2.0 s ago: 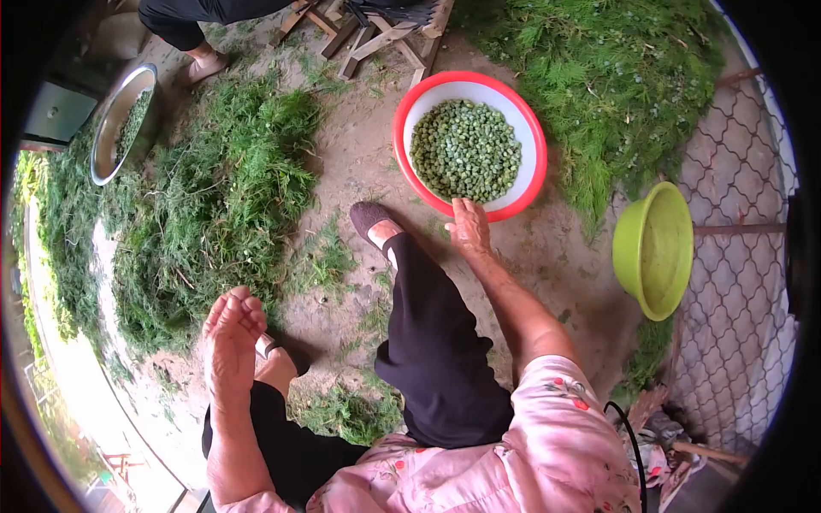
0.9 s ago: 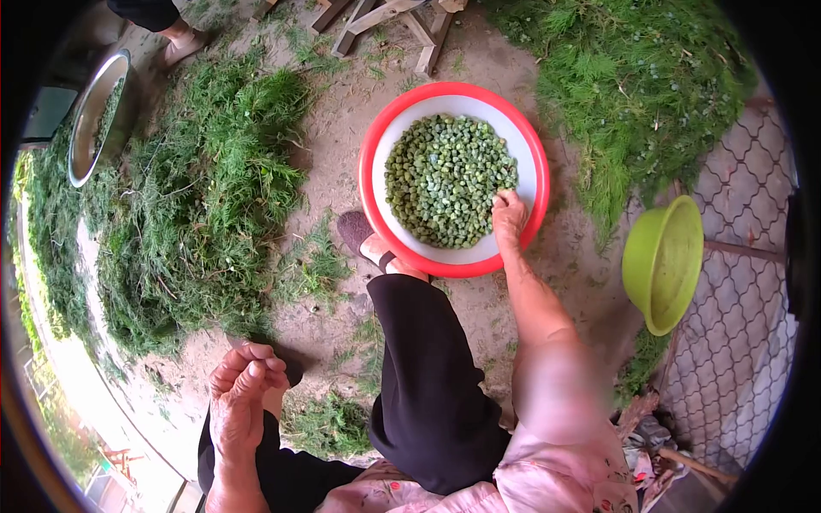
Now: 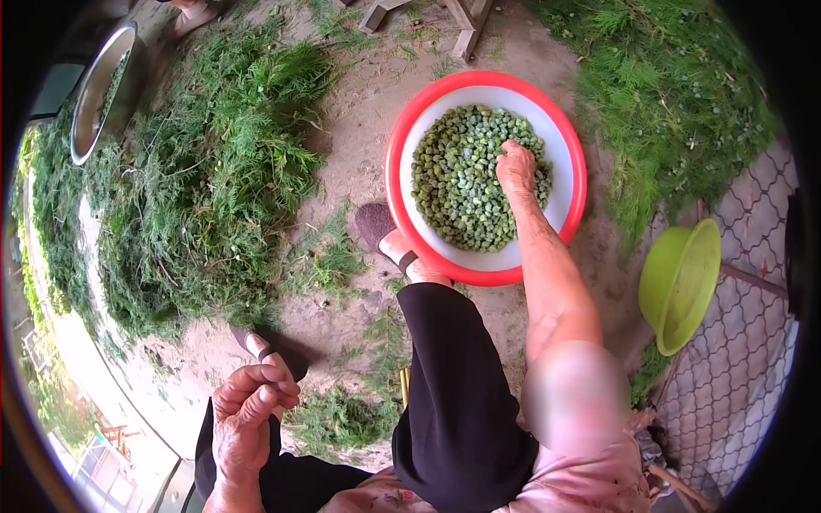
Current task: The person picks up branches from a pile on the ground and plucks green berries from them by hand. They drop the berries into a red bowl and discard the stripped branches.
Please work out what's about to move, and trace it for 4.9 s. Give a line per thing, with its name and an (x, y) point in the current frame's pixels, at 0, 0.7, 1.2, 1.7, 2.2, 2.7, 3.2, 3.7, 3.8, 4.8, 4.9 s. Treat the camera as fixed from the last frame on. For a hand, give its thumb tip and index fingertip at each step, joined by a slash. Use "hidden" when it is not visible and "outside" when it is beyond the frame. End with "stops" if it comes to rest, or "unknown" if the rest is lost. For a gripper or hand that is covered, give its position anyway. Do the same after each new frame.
small cluster of green berries: hidden (489, 197) (496, 211) (341, 378) (168, 472) (159, 461) (170, 471) (147, 456) (142, 455) (285, 417) (372, 334)
left hand: (269, 391)/(278, 374) (274, 401)/(284, 386) (272, 411)/(281, 396) (282, 446)/(305, 389) (166, 445)/(163, 429) (166, 474)/(171, 467) (146, 465)/(152, 453) (132, 450)/(127, 439) (121, 446)/(121, 434) (156, 510)/(183, 480) (124, 462)/(150, 441)
right hand: (502, 154)/(504, 147) (486, 192)/(484, 193) (500, 204)/(500, 203) (358, 380)/(349, 371) (171, 482)/(164, 467) (158, 460)/(151, 448) (165, 471)/(163, 462) outside/(270, 509) (278, 501)/(269, 488) (255, 376)/(247, 390) (393, 278)/(345, 283)

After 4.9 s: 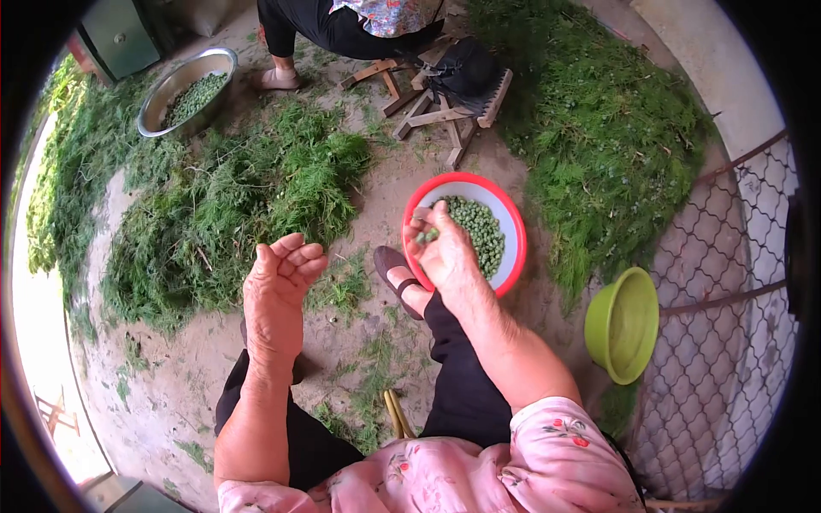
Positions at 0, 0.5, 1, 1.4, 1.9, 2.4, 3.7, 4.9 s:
small sprig with green berries: hidden hidden hidden (350, 309) (344, 304) hidden (321, 348) hidden
left hand: (257, 246)/(299, 241) (183, 255)/(215, 245) (150, 296)/(170, 281) (156, 305)/(176, 288) (165, 303)/(183, 287) (169, 303)/(186, 291) (290, 381)/(293, 372) (325, 417)/(325, 399)
right hand: (443, 201)/(420, 213) (446, 200)/(444, 203) (349, 294)/(343, 293) (360, 308)/(355, 303) (341, 304)/(344, 297) (328, 284)/(328, 275) (331, 337)/(318, 333) (331, 320)/(331, 314)

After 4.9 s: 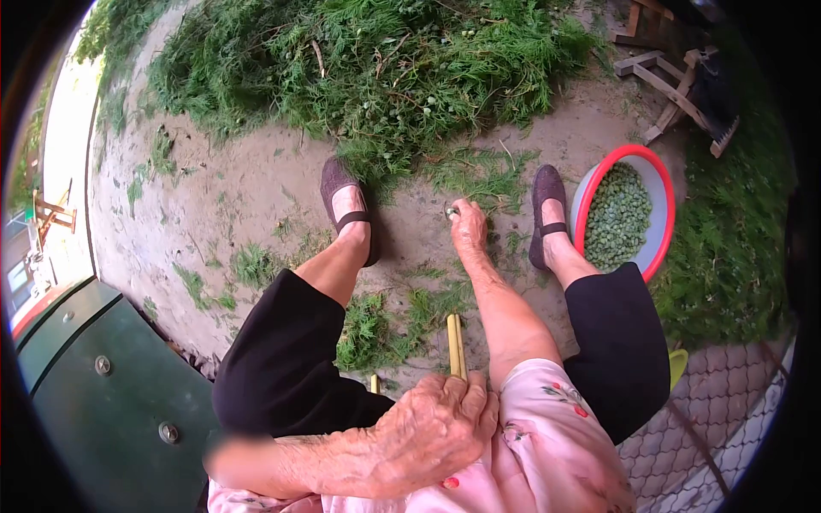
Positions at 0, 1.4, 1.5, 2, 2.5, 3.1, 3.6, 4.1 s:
loose cypress clippings: (480, 174) (455, 145) (440, 141) hidden hidden hidden hidden hidden
single green berry: hidden hidden hidden (403, 193) (398, 215) hidden hidden hidden
left hand: (467, 424)/(478, 397) (465, 404)/(473, 359) (462, 401)/(472, 353) (453, 413)/(462, 365) (442, 406)/(450, 361) (436, 414)/(444, 359) (437, 404)/(449, 350) (426, 385)/(419, 329)
right hand: (453, 214)/(456, 207) (442, 167)/(462, 137) (427, 170)/(443, 137) (404, 155)/(421, 128) (399, 219)/(399, 202) (541, 140)/(546, 125) (424, 135)/(425, 131) (371, 87)/(400, 84)

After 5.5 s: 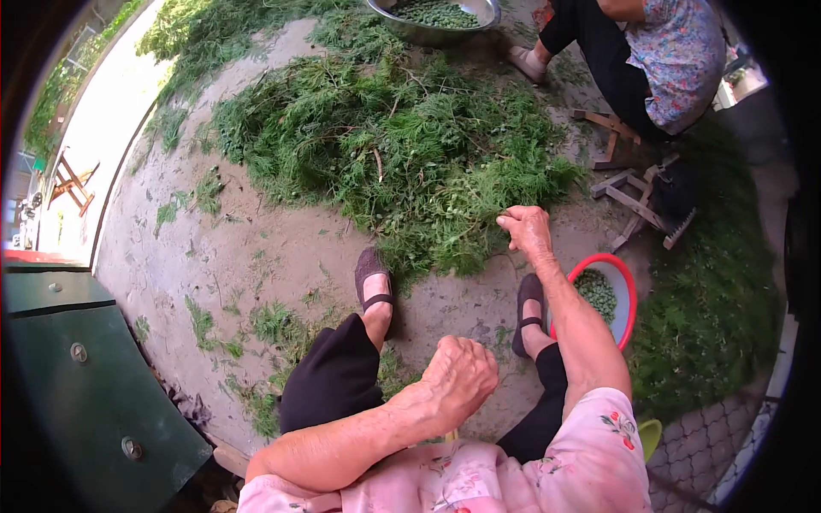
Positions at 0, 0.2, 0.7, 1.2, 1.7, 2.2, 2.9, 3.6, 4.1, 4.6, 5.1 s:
leafy cypress branch with berries: (472, 205) (495, 208) (589, 202) (571, 200) (576, 203) (595, 218) (613, 218) (622, 231) (631, 239) (638, 249) (622, 227)
left hand: (469, 378)/(473, 360) (503, 348)/(508, 321) (548, 213)/(555, 216) (582, 234)/(570, 211) (586, 246)/(576, 213) (614, 270)/(603, 243) (616, 264)/(609, 254) (608, 269)/(609, 266) (592, 283)/(601, 276) (616, 285)/(603, 286) (617, 267)/(607, 261)
right hand: (499, 220)/(503, 222) (538, 218)/(537, 222) (565, 261)/(563, 253) (624, 245)/(610, 243) (599, 246)/(592, 236) (610, 243)/(605, 240) (627, 261)/(618, 221) (628, 267)/(626, 249) (642, 271)/(630, 266) (643, 276)/(628, 270) (663, 249)/(651, 242)

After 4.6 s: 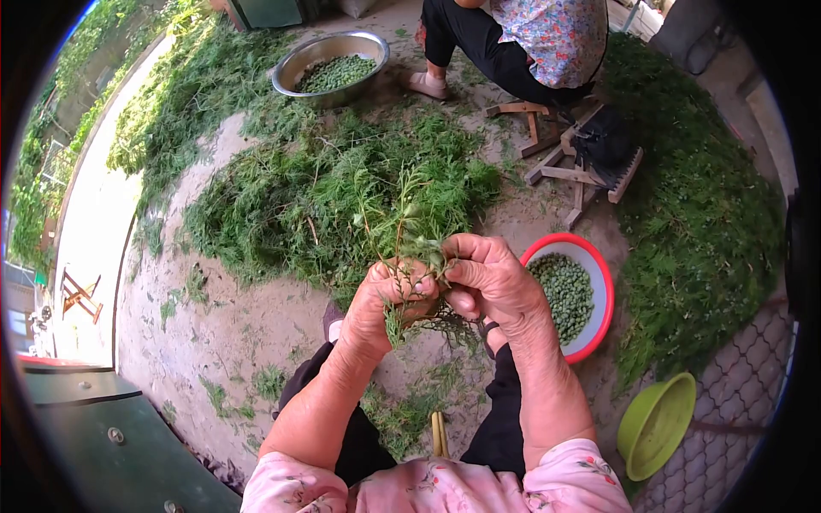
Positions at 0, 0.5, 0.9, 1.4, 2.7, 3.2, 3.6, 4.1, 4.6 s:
leafy cypress branch with berries: (400, 244) (389, 231) (385, 232) (380, 233) stops
left hand: (426, 278)/(422, 283) (424, 262)/(428, 258) (424, 265)/(425, 263) (420, 268)/(418, 268) (420, 261)/(424, 253) (416, 258)/(422, 247) (425, 262)/(422, 248) (423, 264)/(428, 261) (424, 265)/(426, 262)
right hand: (451, 261)/(439, 261) (486, 222)/(473, 221) (441, 250)/(437, 238) (435, 252)/(436, 243) (435, 248)/(437, 245) (448, 245)/(446, 253) (438, 252)/(438, 259) (428, 264)/(435, 247) (448, 248)/(447, 249)

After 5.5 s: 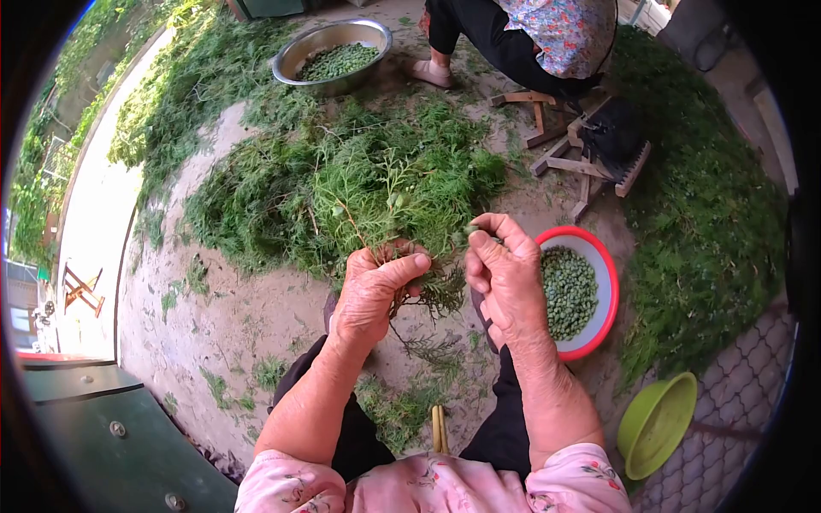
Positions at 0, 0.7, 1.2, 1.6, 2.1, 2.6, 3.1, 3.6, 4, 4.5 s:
leafy cypress branch with berries: (389, 218) (380, 220) (408, 224) (403, 226) (394, 226) (375, 227) (391, 231) stops
a few green berries: hidden hidden hidden hidden hidden (545, 226) (530, 228) (516, 230) (539, 234) hidden
left hand: (424, 258)/(425, 255) (424, 264)/(415, 250) (441, 266)/(429, 258) (441, 269)/(428, 256) (435, 267)/(421, 251) (437, 274)/(425, 262) (444, 280)/(444, 273) (447, 282)/(445, 273) (431, 277)/(430, 266) (434, 277)/(431, 264)
right hand: (473, 233)/(469, 227) (617, 231)/(621, 227) (470, 258)/(465, 244) (487, 249)/(492, 244) (455, 280)/(449, 263) (563, 205)/(551, 207) (477, 239)/(501, 240) (536, 207)/(525, 229) (566, 201)/(539, 209) (487, 236)/(482, 240)

